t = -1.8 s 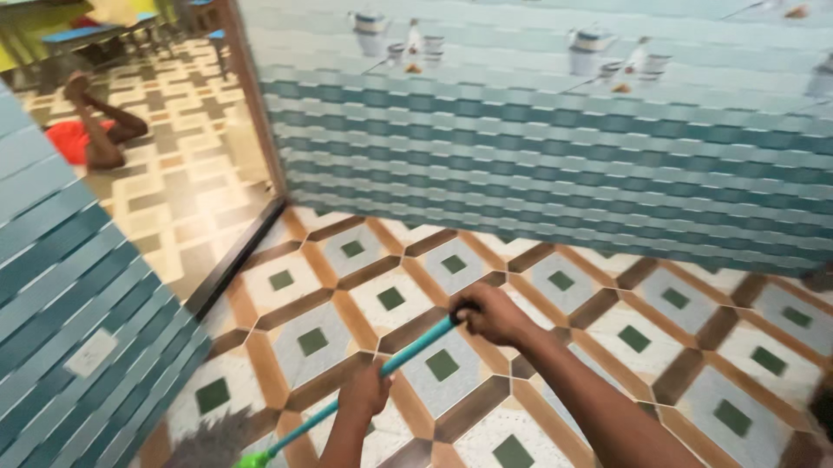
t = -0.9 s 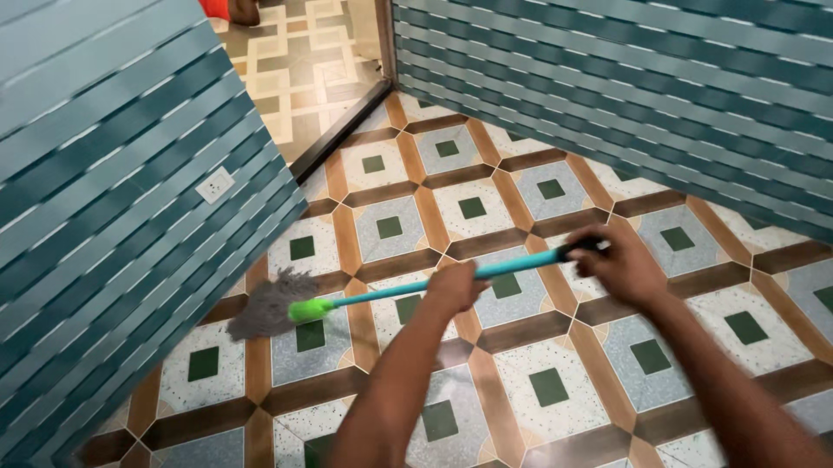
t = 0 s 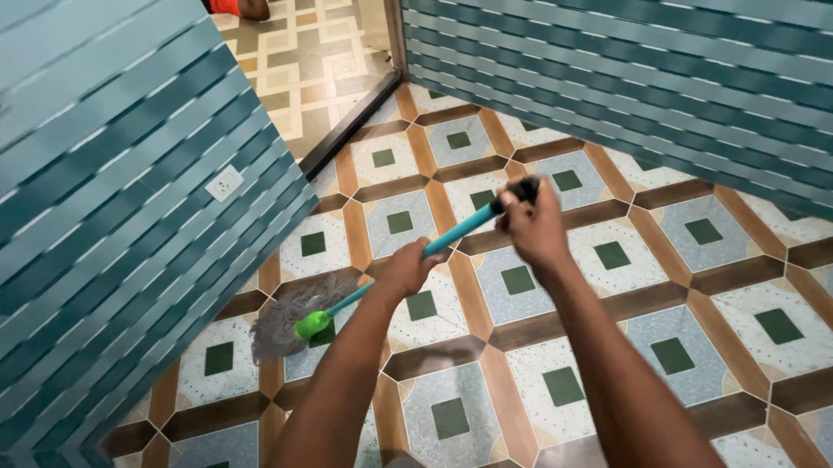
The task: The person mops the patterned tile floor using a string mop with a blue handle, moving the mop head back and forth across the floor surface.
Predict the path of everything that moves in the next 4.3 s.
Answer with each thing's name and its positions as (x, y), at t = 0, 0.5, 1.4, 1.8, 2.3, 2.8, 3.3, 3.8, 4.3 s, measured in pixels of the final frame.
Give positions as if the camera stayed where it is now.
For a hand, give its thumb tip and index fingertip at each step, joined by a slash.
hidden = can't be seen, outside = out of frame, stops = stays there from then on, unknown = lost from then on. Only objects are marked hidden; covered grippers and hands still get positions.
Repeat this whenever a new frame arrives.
string mop with blue handle: (377, 283) (417, 302) (377, 322) (410, 322) (458, 286) (386, 314) (452, 323) (412, 316) (397, 310)
left hand: (440, 260)/(432, 254) (492, 297)/(480, 290) (408, 329)/(407, 314) (457, 324)/(452, 312) (502, 275)/(496, 265) (416, 319)/(413, 307) (497, 330)/(489, 320) (453, 324)/(447, 317) (434, 318)/(424, 310)
right hand: (504, 196)/(510, 188) (598, 252)/(598, 242) (524, 292)/(529, 279) (610, 282)/(609, 274) (659, 178)/(658, 169) (528, 278)/(533, 268) (677, 293)/(674, 279) (602, 292)/(607, 278) (553, 303)/(556, 291)

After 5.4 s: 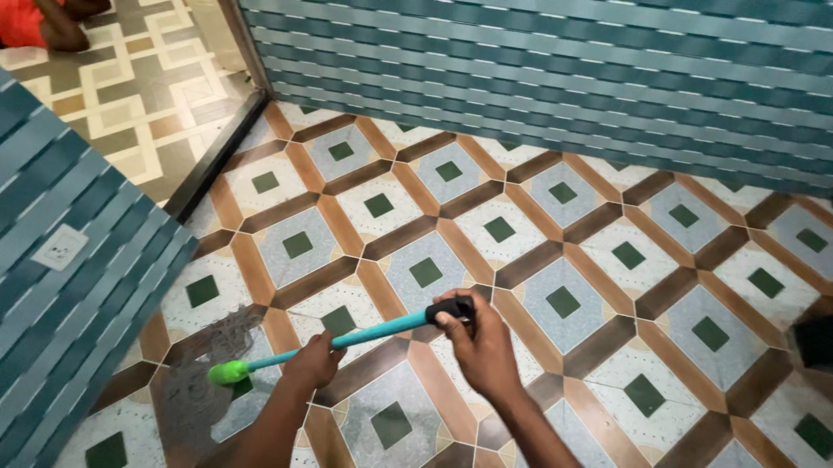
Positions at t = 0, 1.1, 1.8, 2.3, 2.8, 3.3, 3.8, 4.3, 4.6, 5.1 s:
string mop with blue handle: (297, 354) (314, 340) (375, 313) (334, 332) (347, 337) (395, 309) (305, 330) (377, 303) (378, 310) (352, 349)
left hand: (345, 350)/(333, 343) (362, 346)/(354, 338) (438, 298)/(432, 289) (381, 335)/(382, 315) (385, 343)/(378, 322) (446, 297)/(441, 287) (347, 340)/(334, 317) (435, 290)/(424, 282) (440, 303)/(433, 295) (393, 358)/(394, 350)
right hand: (440, 317)/(442, 303) (463, 331)/(465, 314) (566, 234)/(564, 226) (506, 289)/(507, 278) (504, 308)/(505, 296) (578, 228)/(576, 222) (435, 312)/(442, 299) (545, 229)/(549, 218) (549, 209)/(555, 237) (482, 350)/(488, 390)

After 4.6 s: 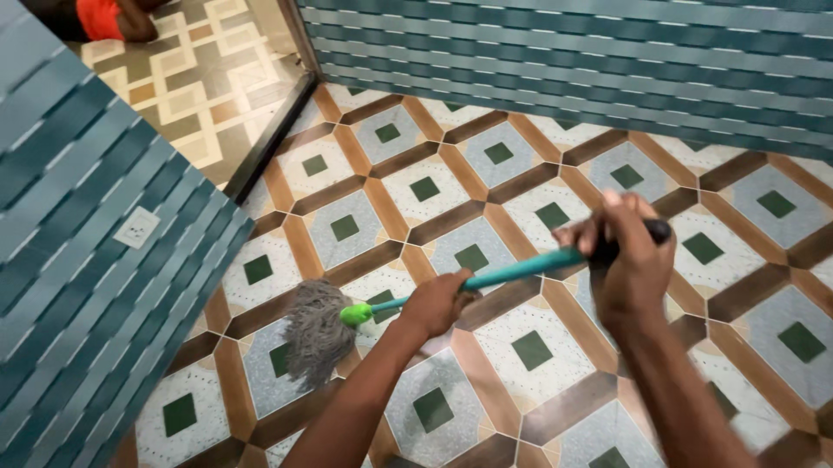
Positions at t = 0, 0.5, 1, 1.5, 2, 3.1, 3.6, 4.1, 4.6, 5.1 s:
string mop with blue handle: (411, 299) (385, 338) (340, 300) (417, 301) (369, 286) (342, 364) (393, 364) (331, 395) (363, 346) (364, 302)
left hand: (474, 294)/(467, 285) (425, 348)/(426, 340) (373, 321)/(373, 311) (490, 299)/(469, 318) (415, 309)/(406, 308) (387, 369)/(379, 364) (443, 343)/(443, 347) (369, 377)/(361, 387) (416, 323)/(411, 325) (411, 290)/(405, 292)
right hand: (601, 200)/(606, 231) (521, 350)/(525, 391) (409, 328)/(409, 351) (590, 322)/(591, 376) (463, 318)/(458, 353) (519, 319)/(514, 356) (542, 153)/(567, 188) (422, 211)/(424, 229) (525, 157)/(533, 177) (496, 134)/(512, 170)

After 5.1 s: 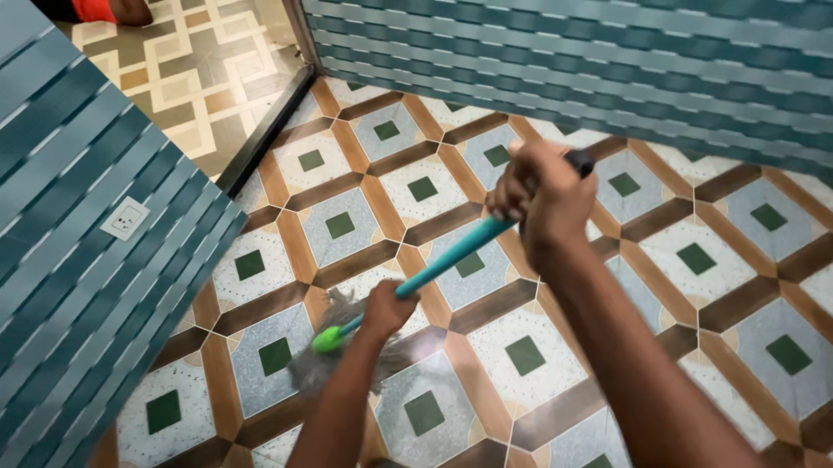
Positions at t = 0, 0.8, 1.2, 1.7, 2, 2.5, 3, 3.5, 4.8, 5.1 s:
string mop with blue handle: (371, 311) (368, 389) (393, 312) (349, 366) (336, 420) (369, 320) (401, 297) (389, 423) (400, 322) (376, 403)
left hand: (416, 296)/(411, 297) (418, 366)/(415, 364) (438, 303)/(434, 299) (398, 346)/(390, 338) (381, 396)/(374, 388) (413, 315)/(409, 313) (443, 300)/(429, 296) (415, 420)/(405, 412) (447, 321)/(437, 318) (431, 385)/(420, 383)
right hand: (518, 145)/(534, 184) (542, 222)/(558, 250) (576, 192)/(596, 238) (510, 251)/(524, 290) (490, 289)/(505, 323) (546, 229)/(561, 268) (575, 243)/(581, 279) (545, 306)/(562, 333) (606, 255)/(622, 294) (563, 262)/(588, 296)

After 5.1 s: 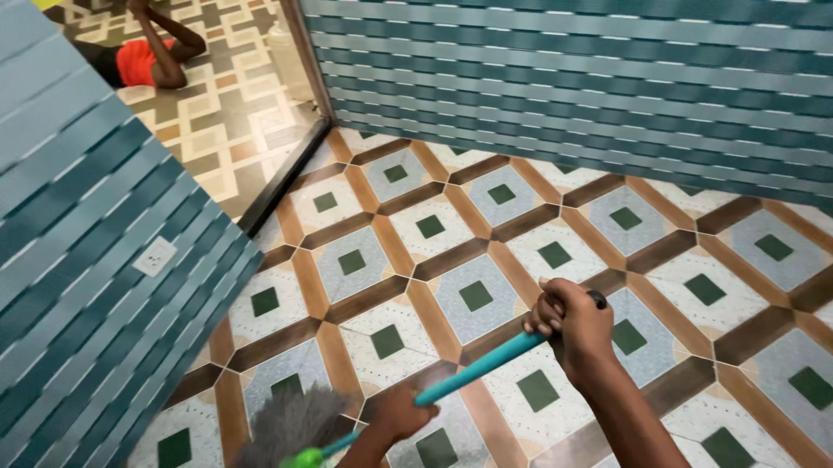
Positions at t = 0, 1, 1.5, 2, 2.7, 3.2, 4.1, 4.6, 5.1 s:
string mop with blue handle: (380, 424) (392, 295) (382, 365) (357, 398) (400, 304) (386, 371) (387, 365) (394, 340) (392, 346)
left hand: (435, 413)/(424, 411) (438, 313)/(424, 302) (433, 368)/(425, 364) (410, 403)/(400, 383) (434, 328)/(430, 317) (437, 381)/(428, 375) (441, 369)/(436, 367) (441, 355)/(434, 349) (435, 362)/(432, 359)
right hand: (546, 281)/(569, 310) (523, 262)/(537, 301) (575, 271)/(596, 302) (541, 281)/(560, 307) (535, 296)/(548, 333) (586, 299)/(608, 330) (584, 288)/(605, 321) (572, 298)/(587, 335) (564, 305)/(582, 347)

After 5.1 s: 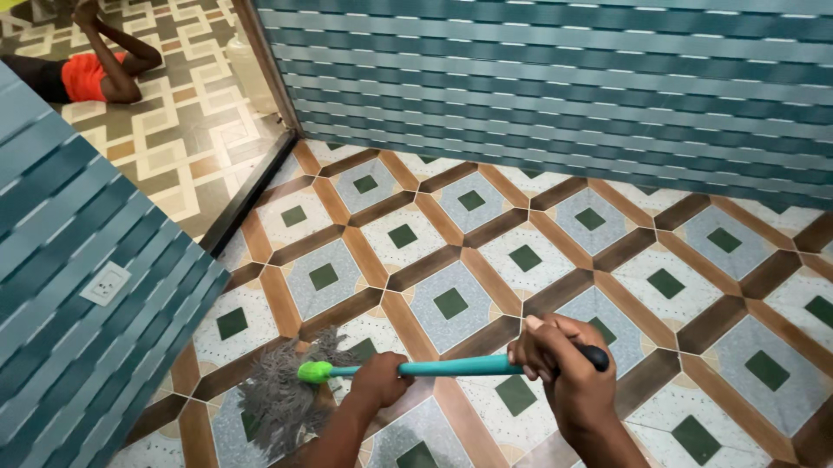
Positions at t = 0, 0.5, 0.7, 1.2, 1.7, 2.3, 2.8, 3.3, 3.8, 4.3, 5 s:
string mop with blue handle: (362, 371) (355, 400) (355, 406) (358, 410) (355, 425) (360, 412) (396, 266) (367, 364) (318, 451) (355, 338) (330, 419)
left hand: (409, 381)/(406, 378) (410, 400)/(403, 399) (410, 407)/(406, 404) (412, 412)/(404, 410) (412, 424)/(403, 425) (418, 402)/(408, 404) (428, 294)/(424, 288) (421, 374)/(411, 373) (384, 443)/(366, 435) (405, 357)/(397, 352) (392, 419)/(382, 416)
right hand: (533, 321)/(552, 364) (538, 324)/(558, 364) (541, 328)/(558, 366) (545, 331)/(563, 367) (550, 336)/(565, 369) (553, 323)/(574, 357) (562, 302)/(568, 340) (559, 322)/(579, 357) (502, 331)/(522, 357) (544, 337)/(556, 369) (546, 344)/(564, 379)

